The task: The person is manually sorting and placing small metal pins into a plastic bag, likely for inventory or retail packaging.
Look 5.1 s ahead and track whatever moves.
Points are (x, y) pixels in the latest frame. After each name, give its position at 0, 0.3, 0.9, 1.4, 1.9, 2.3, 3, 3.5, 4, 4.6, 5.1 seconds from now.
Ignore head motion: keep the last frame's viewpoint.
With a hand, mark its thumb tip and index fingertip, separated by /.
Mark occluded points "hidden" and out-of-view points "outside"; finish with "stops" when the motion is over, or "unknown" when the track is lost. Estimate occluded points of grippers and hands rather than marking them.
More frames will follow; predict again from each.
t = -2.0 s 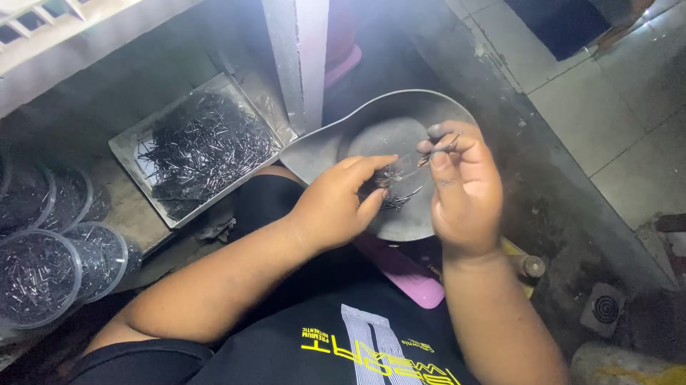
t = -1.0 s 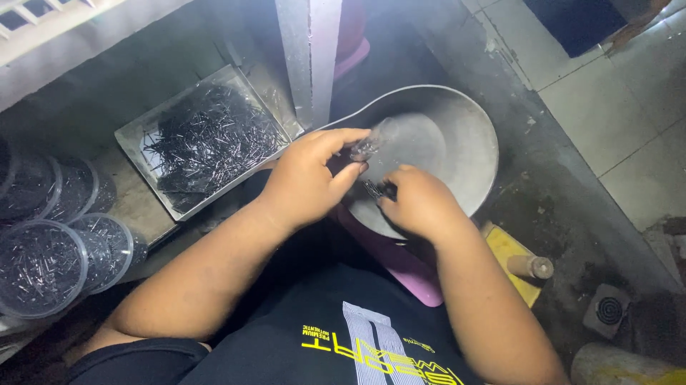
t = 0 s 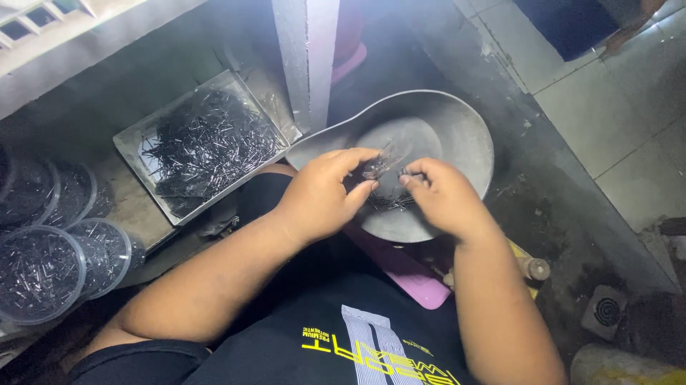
small clear plastic bag of pins: (375, 167) (387, 173) (401, 183) (396, 182) (392, 180) (393, 187) (396, 183) (396, 187) (388, 176) (369, 166) (372, 165)
pinch of metal pins: (407, 174) (440, 155) (451, 152) hidden hidden hidden hidden hidden hidden hidden hidden
left hand: (374, 182)/(380, 150) (384, 189)/(388, 159) (399, 201)/(404, 167) (393, 196)/(400, 163) (397, 197)/(400, 164) (392, 194)/(393, 182) (396, 198)/(387, 186) (400, 194)/(390, 187) (390, 185)/(395, 171) (372, 180)/(373, 155) (374, 174)/(379, 156)
right hand: (407, 181)/(402, 175) (440, 163)/(433, 166) (449, 155)/(446, 156) (438, 163)/(435, 158) (404, 183)/(410, 175) (406, 190)/(407, 174) (397, 205)/(401, 180) (397, 206)/(410, 187) (396, 197)/(411, 179) (405, 204)/(405, 195) (409, 199)/(409, 202)

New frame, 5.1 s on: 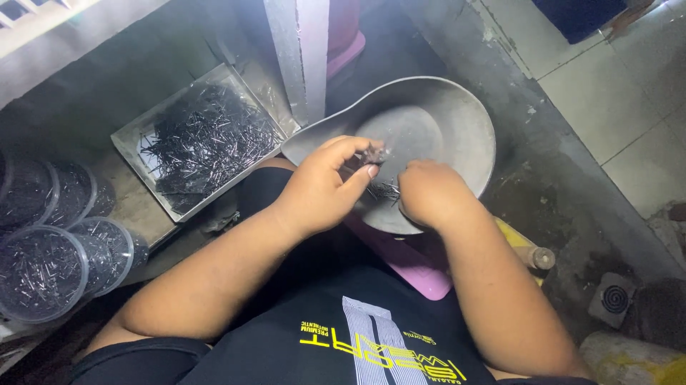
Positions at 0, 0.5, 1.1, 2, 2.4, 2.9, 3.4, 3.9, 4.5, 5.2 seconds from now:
small clear plastic bag of pins: (371, 156) (375, 160) (393, 168) (393, 170) (393, 172) (393, 173) (361, 149) (366, 158) (380, 165) (389, 168)
pinch of metal pins: hidden (415, 162) (446, 147) (424, 166) (427, 170) hidden hidden hidden hidden hidden
pinch of metal pins: hidden hidden hidden hidden hidden hidden hidden hidden (444, 153) (425, 165)
left hand: (373, 165)/(378, 147) (387, 176)/(387, 149) (394, 182)/(394, 156) (386, 186)/(395, 157) (380, 186)/(397, 149) (385, 192)/(400, 159) (362, 159)/(367, 139) (367, 167)/(373, 150) (375, 175)/(379, 155) (380, 186)/(390, 160)
right hand: (411, 190)/(411, 194) (420, 167)/(415, 163) (451, 150)/(448, 153) (446, 175)/(437, 163) (444, 180)/(431, 164) (444, 156)/(437, 144) (393, 197)/(398, 186) (394, 195)/(399, 190) (449, 156)/(445, 149) (437, 171)/(437, 167)

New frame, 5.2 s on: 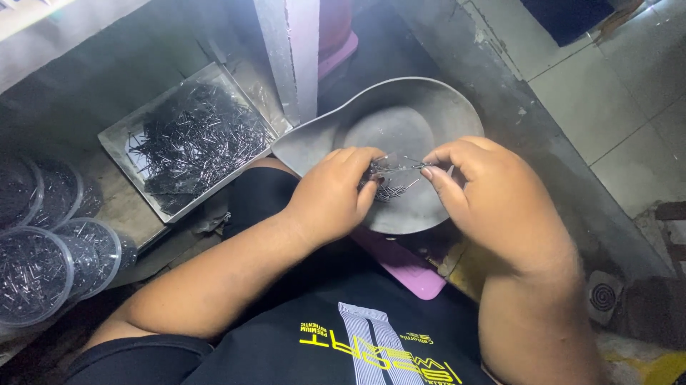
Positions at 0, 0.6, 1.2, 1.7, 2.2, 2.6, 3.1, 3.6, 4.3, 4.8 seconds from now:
small clear plastic bag of pins: (381, 168) (384, 170) (387, 163) (390, 174) (394, 171) (385, 173) (390, 168) (398, 162) (382, 164) (355, 147)
left hand: (371, 185)/(381, 160) (372, 190)/(385, 161) (378, 184)/(394, 147) (393, 193)/(392, 160) (389, 183)/(400, 160) (396, 181)/(403, 163) (397, 177)/(395, 157) (402, 189)/(390, 139) (383, 174)/(386, 154) (348, 156)/(355, 137)
right hand: (427, 171)/(427, 167) (412, 165)/(410, 152) (410, 176)/(407, 152) (400, 178)/(408, 176) (382, 203)/(399, 153) (385, 195)/(387, 164) (394, 189)/(405, 169) (392, 182)/(409, 166) (390, 191)/(399, 160) (387, 196)/(389, 188)

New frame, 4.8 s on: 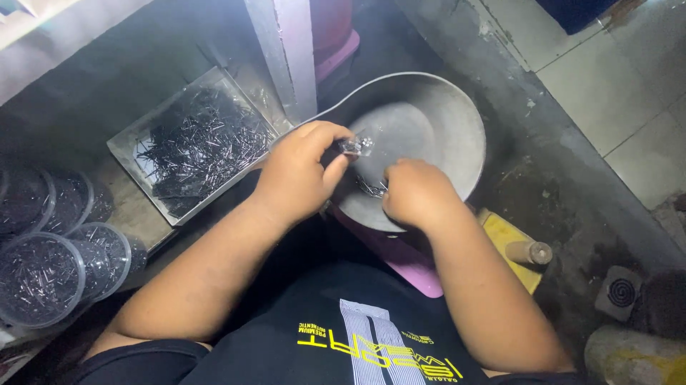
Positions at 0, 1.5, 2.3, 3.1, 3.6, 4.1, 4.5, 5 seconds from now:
small clear plastic bag of pins: (353, 147) (389, 171) (390, 170) (353, 147) (362, 155) (371, 164) (386, 172) (386, 166)
pinch of metal pins: hidden hidden hidden hidden hidden (414, 149) (441, 129) (422, 142)
left hand: (346, 155)/(352, 136) (385, 183)/(397, 153) (386, 184)/(395, 151) (351, 157)/(360, 134) (362, 163)/(370, 141) (370, 173)/(375, 150) (383, 186)/(390, 160) (384, 180)/(390, 154)
right hand: (388, 194)/(391, 186) (431, 145)/(422, 149) (419, 154)/(419, 141) (375, 192)/(382, 184) (374, 196)/(387, 194) (414, 163)/(414, 161) (431, 137)/(422, 149) (416, 140)/(414, 151)

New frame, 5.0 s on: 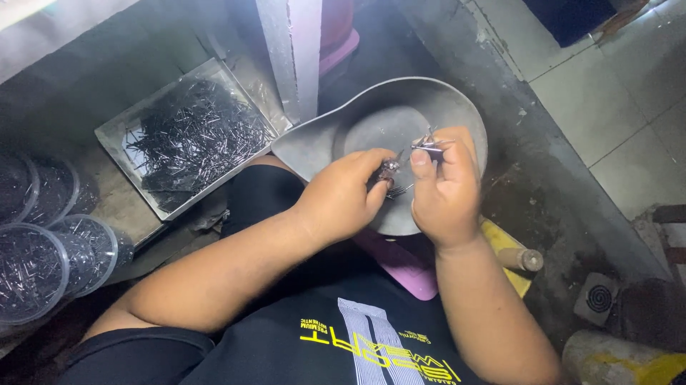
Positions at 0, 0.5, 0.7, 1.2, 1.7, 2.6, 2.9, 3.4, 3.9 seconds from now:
small clear plastic bag of pins: (387, 169) (384, 167) (385, 167) (391, 168) (393, 162) (400, 165) (397, 169) (387, 159) (389, 169)
pinch of metal pins: (427, 147) (411, 155) (401, 157) hidden hidden hidden hidden hidden hidden
left hand: (385, 183)/(392, 157) (381, 178)/(387, 152) (380, 179)/(388, 154) (387, 182)/(397, 147) (386, 170)/(397, 152) (397, 178)/(400, 148) (389, 173)/(389, 159) (388, 173)/(392, 146) (379, 165)/(389, 149)
right hand: (421, 145)/(418, 155) (410, 156)/(409, 145) (416, 158)/(409, 145) (403, 173)/(401, 156) (396, 182)/(404, 140) (392, 178)/(402, 169) (382, 189)/(389, 171) (388, 190)/(398, 161) (383, 190)/(392, 157)

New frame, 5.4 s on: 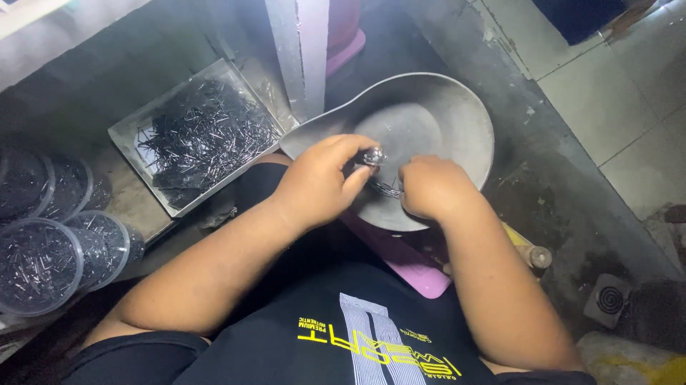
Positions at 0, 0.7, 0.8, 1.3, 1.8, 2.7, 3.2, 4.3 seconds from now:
small clear plastic bag of pins: (371, 157) (373, 152) (373, 154) (375, 159) (395, 168) (394, 164) (395, 163) (391, 155)
pinch of metal pins: hidden hidden hidden (410, 164) (450, 135) (422, 153) hidden hidden
left hand: (367, 169)/(375, 143) (374, 165)/(377, 145) (375, 167)/(377, 146) (379, 171)/(379, 147) (396, 183)/(398, 157) (394, 176)/(399, 150) (393, 180)/(391, 159) (386, 165)/(395, 139)
right hand: (413, 191)/(409, 189) (404, 190)/(409, 197) (404, 191)/(410, 199) (419, 171)/(416, 170) (446, 144)/(439, 151) (430, 159)/(431, 140) (396, 190)/(405, 157) (395, 183)/(414, 149)

